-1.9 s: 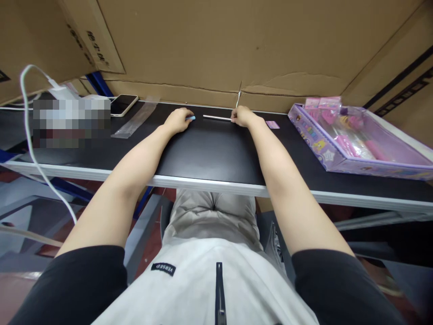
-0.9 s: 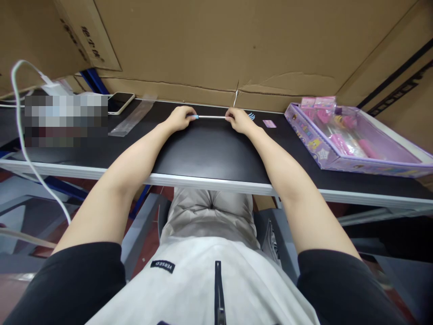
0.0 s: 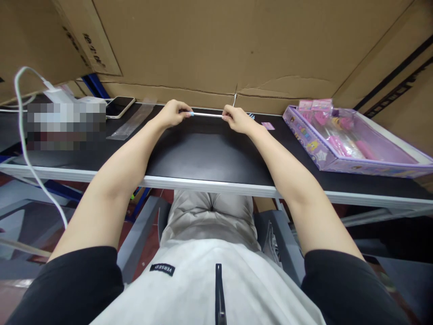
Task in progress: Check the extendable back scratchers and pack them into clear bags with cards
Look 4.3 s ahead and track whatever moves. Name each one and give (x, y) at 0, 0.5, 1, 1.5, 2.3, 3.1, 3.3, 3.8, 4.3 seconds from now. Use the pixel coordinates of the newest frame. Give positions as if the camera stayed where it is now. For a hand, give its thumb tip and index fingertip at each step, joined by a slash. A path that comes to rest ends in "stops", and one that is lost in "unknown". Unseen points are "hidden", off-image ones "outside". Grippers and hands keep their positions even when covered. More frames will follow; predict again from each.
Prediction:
light blue handle grip: (189, 114) (186, 114) (184, 112) (186, 112) (198, 113) (202, 118) stops
left hand: (191, 117)/(193, 116) (188, 116)/(186, 114) (189, 115)/(183, 115) (190, 113)/(186, 113) (200, 114)/(197, 115) (204, 120)/(202, 121) (202, 121)/(201, 120) (204, 122)/(202, 124) (201, 120)/(201, 120)

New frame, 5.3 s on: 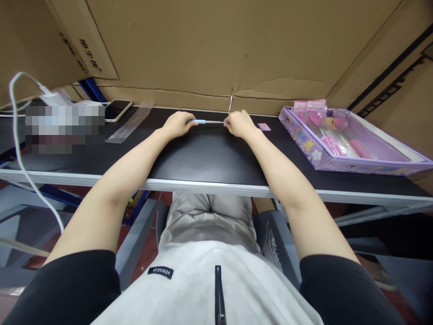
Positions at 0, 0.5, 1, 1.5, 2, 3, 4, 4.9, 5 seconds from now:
extendable metal back scratcher with blue claw: (214, 122) (215, 128) (206, 125) (208, 122) (207, 122) (207, 122) (207, 122) (214, 120) (214, 120)
light blue handle grip: (198, 122) (204, 133) (203, 135) (205, 133) (204, 131) (204, 131) (205, 132) (203, 122) (203, 122)
left hand: (200, 122)/(196, 125) (204, 135)/(205, 133) (204, 133)/(206, 128) (208, 122)/(208, 120) (188, 123)/(189, 121) (190, 124)/(191, 122) (211, 127)/(206, 125) (203, 125)/(204, 121) (203, 125)/(205, 121)
right hand: (222, 123)/(222, 126) (225, 124)/(224, 123) (228, 126)/(224, 127) (228, 126)/(224, 127) (226, 127)/(223, 126) (227, 128)/(225, 127) (226, 127)/(224, 126) (232, 123)/(229, 122) (232, 123)/(230, 122)

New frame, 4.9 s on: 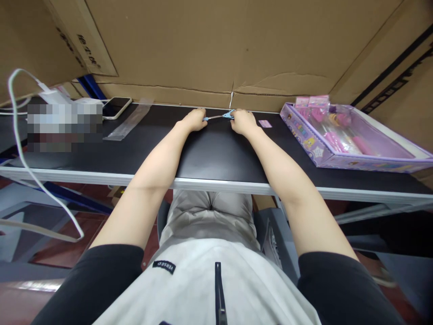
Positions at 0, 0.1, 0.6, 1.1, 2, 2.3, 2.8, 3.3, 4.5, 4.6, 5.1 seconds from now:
extendable metal back scratcher with blue claw: (214, 117) (215, 117) (216, 117) (215, 114) (222, 113) (224, 112) (226, 107) (228, 105) (229, 107) (227, 106) (226, 102)
light blue handle grip: (204, 119) (204, 119) (196, 118) (196, 116) hidden hidden (215, 111) (214, 110) (186, 110) (180, 111) (177, 109)
left hand: (203, 122)/(204, 119) (204, 122)/(205, 118) (211, 120)/(211, 120) (209, 117)/(210, 115) (216, 118)/(213, 122) (218, 118)/(215, 123) (217, 115)/(216, 117) (216, 112)/(215, 115) (187, 112)/(186, 115) (182, 111)/(181, 115) (175, 112)/(176, 114)
right hand: (233, 120)/(230, 119) (233, 120)/(230, 119) (235, 120)/(232, 118) (232, 115)/(231, 111) (232, 103)/(236, 111) (234, 105)/(237, 109) (241, 93)/(240, 104) (245, 84)/(242, 100) (271, 100)/(277, 104) (272, 100)/(277, 103) (271, 86)/(279, 98)

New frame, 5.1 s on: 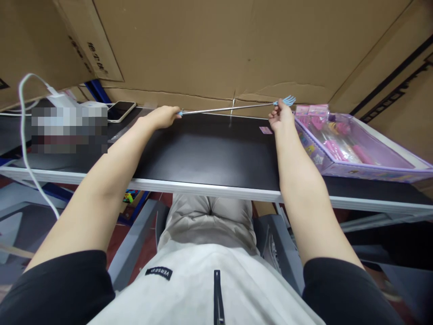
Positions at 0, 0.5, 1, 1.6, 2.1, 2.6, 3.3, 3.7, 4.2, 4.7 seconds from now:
extendable metal back scratcher with blue claw: (227, 108) (229, 101) (224, 107) (230, 100) (231, 107) (232, 110) (230, 102) (221, 106) (220, 107) (228, 102)
light blue handle grip: (179, 114) (206, 107) (209, 114) (193, 107) (180, 113) (182, 116) (192, 113) (205, 116) (203, 112) (192, 109)
left hand: (177, 117)/(179, 118) (205, 111)/(207, 111) (208, 116)/(209, 119) (191, 110)/(193, 113) (181, 114)/(181, 118) (181, 118)/(181, 121) (191, 116)/(192, 118) (207, 119)/(206, 122) (203, 114)/(203, 118) (193, 112)/(191, 116)
right hand: (272, 94)/(279, 105) (245, 83)/(254, 99) (234, 86)/(241, 104) (265, 84)/(271, 96) (286, 102)/(287, 105) (283, 98)/(286, 105) (263, 80)/(264, 98) (226, 84)/(235, 102) (228, 91)/(235, 104) unknown

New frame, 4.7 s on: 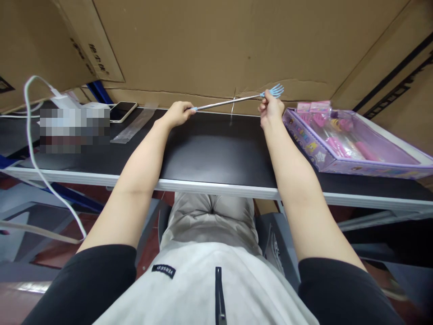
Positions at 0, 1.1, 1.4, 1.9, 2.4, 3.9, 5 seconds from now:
extendable metal back scratcher with blue claw: (229, 101) (235, 107) (235, 105) (227, 105) (223, 108) (214, 125) (244, 128)
light blue handle grip: (193, 109) (181, 112) (184, 110) (199, 115) (208, 115) (210, 137) (245, 138)
left hand: (194, 112)/(192, 116) (182, 115)/(182, 118) (186, 113)/(188, 115) (199, 117)/(200, 119) (208, 117)/(207, 120) (216, 125)/(210, 131) (211, 131)/(208, 135)

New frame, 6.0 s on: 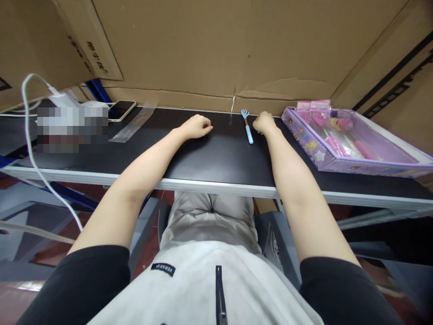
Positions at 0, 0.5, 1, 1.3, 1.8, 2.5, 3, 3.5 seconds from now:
long clear plastic bag: (135, 123) (135, 123) (135, 123) (133, 125) (147, 117) (183, 124) (184, 122) (182, 119)
left hand: (211, 128)/(207, 133) (207, 127)/(205, 130) (170, 123)/(156, 108) (164, 124)/(149, 111) (173, 117)/(161, 115) (182, 126)/(189, 120) (190, 129)/(195, 124) (192, 125)/(192, 120)

